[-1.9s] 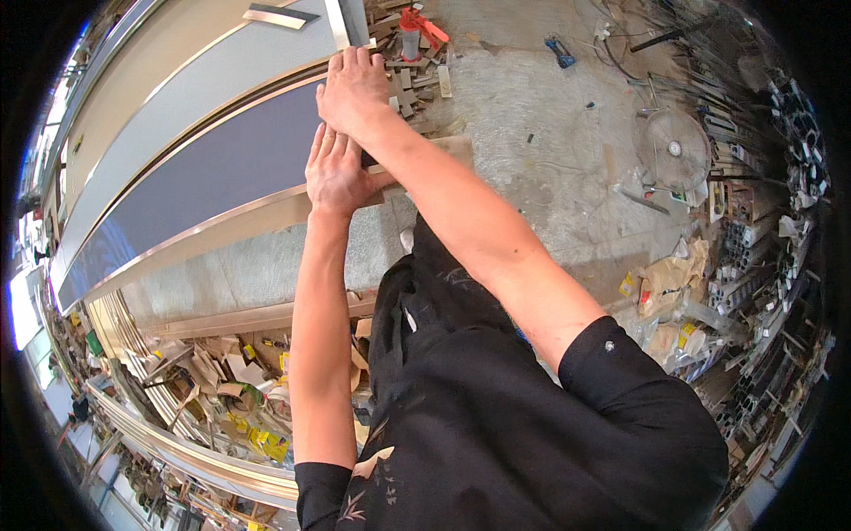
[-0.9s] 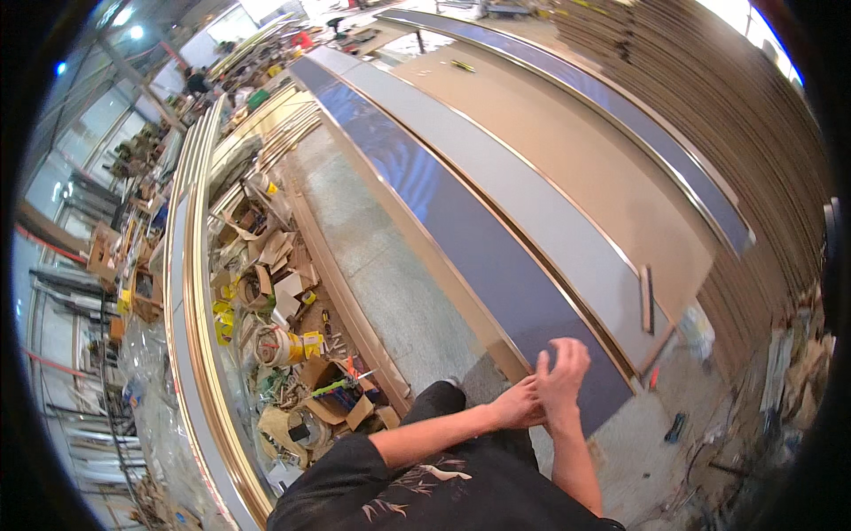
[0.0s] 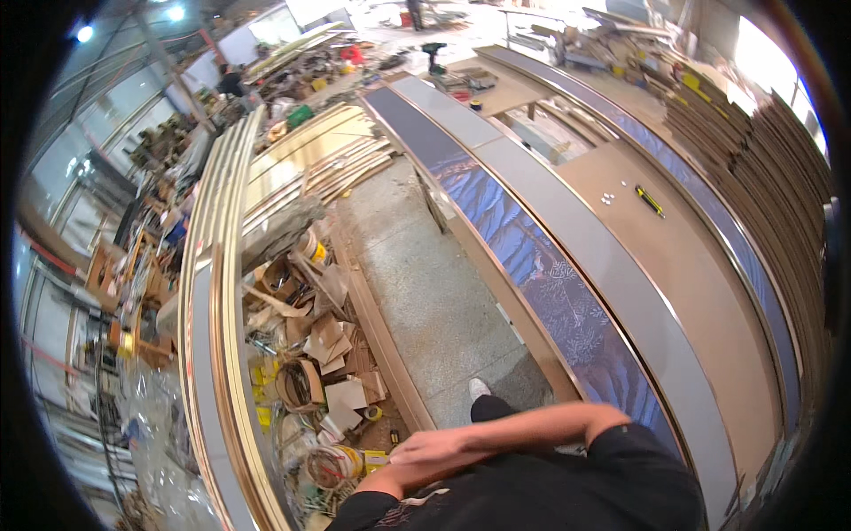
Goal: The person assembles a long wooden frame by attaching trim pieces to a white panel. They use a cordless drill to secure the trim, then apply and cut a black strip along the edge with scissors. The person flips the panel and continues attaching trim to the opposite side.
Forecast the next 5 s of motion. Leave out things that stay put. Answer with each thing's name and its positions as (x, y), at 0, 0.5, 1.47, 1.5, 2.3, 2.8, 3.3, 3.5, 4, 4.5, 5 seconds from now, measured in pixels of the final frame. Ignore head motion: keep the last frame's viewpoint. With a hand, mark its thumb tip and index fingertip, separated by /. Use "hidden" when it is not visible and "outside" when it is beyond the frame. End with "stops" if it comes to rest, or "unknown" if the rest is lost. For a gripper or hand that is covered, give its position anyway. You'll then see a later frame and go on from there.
left hand: (524, 445)/(527, 435) (442, 312)/(446, 308) (397, 159)/(402, 163) (394, 158)/(399, 162) (340, 185)/(344, 188) (317, 194)/(321, 198) (307, 193)/(310, 197) (304, 193)/(307, 197) (309, 199)/(312, 204) (318, 224)/(321, 229) (312, 278)/(314, 283)
right hand: (398, 457)/(395, 458) (333, 288)/(343, 309) (298, 181)/(311, 190) (297, 184)/(311, 192) (294, 242)/(307, 240) (284, 241)/(304, 240) (288, 241)/(307, 240) (288, 242)/(307, 241) (290, 243)/(308, 241) (313, 275)/(328, 267) (391, 347)/(397, 331)

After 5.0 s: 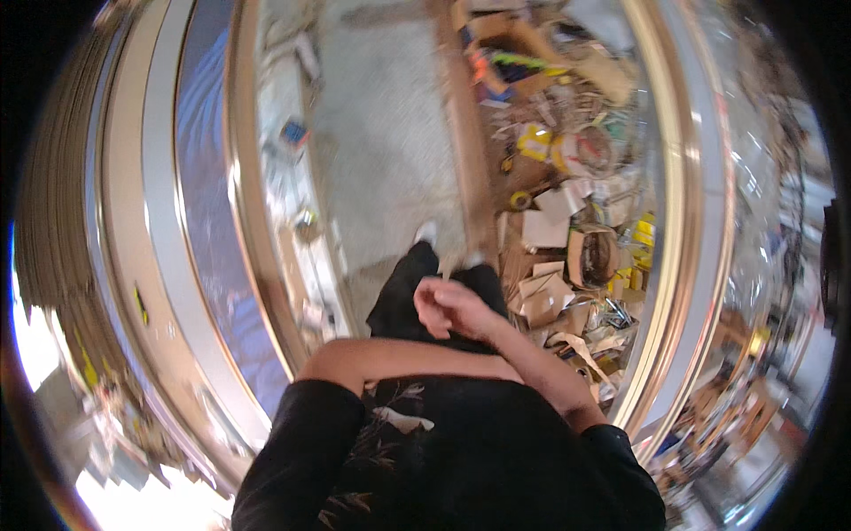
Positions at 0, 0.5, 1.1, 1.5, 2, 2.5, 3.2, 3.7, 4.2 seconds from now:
left hand: (521, 401)/(523, 392) (526, 291)/(518, 283) (517, 252)/(510, 247) (469, 222)/(463, 220) (394, 80)/(377, 86) outside outside outside outside
right hand: (437, 290)/(425, 306) (456, 221)/(456, 225) (499, 209)/(499, 215) (499, 197)/(501, 208) (469, 170)/(465, 184) (480, 58)/(480, 69) outside outside outside

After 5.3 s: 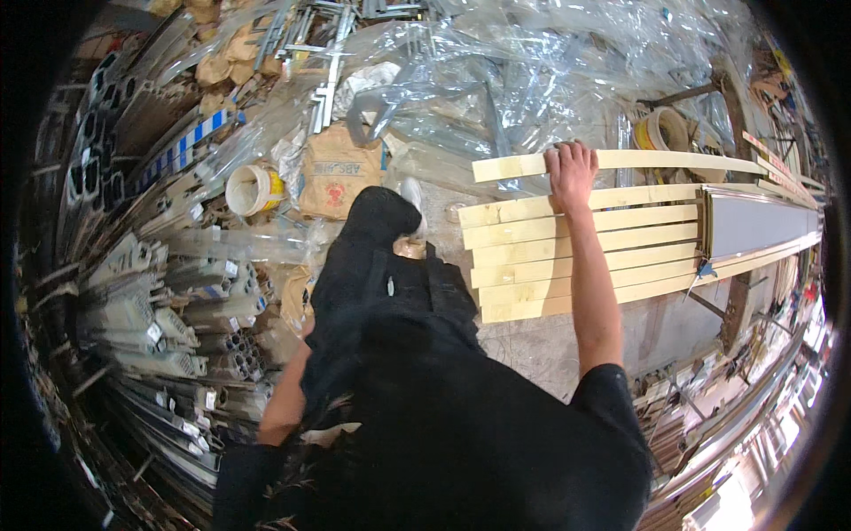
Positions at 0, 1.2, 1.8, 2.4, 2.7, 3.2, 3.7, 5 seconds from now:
left hand: (330, 311)/(327, 312) (366, 14)/(362, 28) outside outside outside outside outside outside
right hand: (549, 156)/(558, 148) (552, 86)/(567, 88) outside outside outside outside outside outside

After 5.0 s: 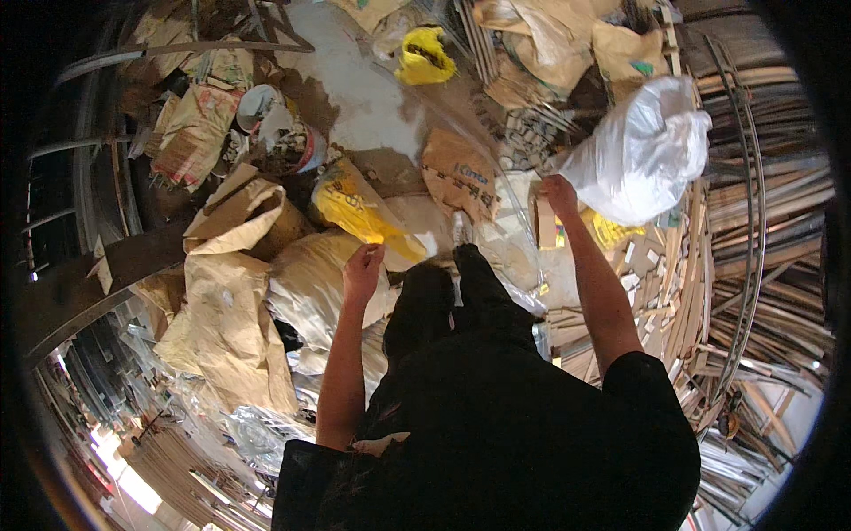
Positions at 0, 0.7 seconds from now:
left hand: (384, 253)/(381, 252) (280, 95)/(279, 103)
right hand: (550, 184)/(543, 185) (430, 94)/(435, 95)

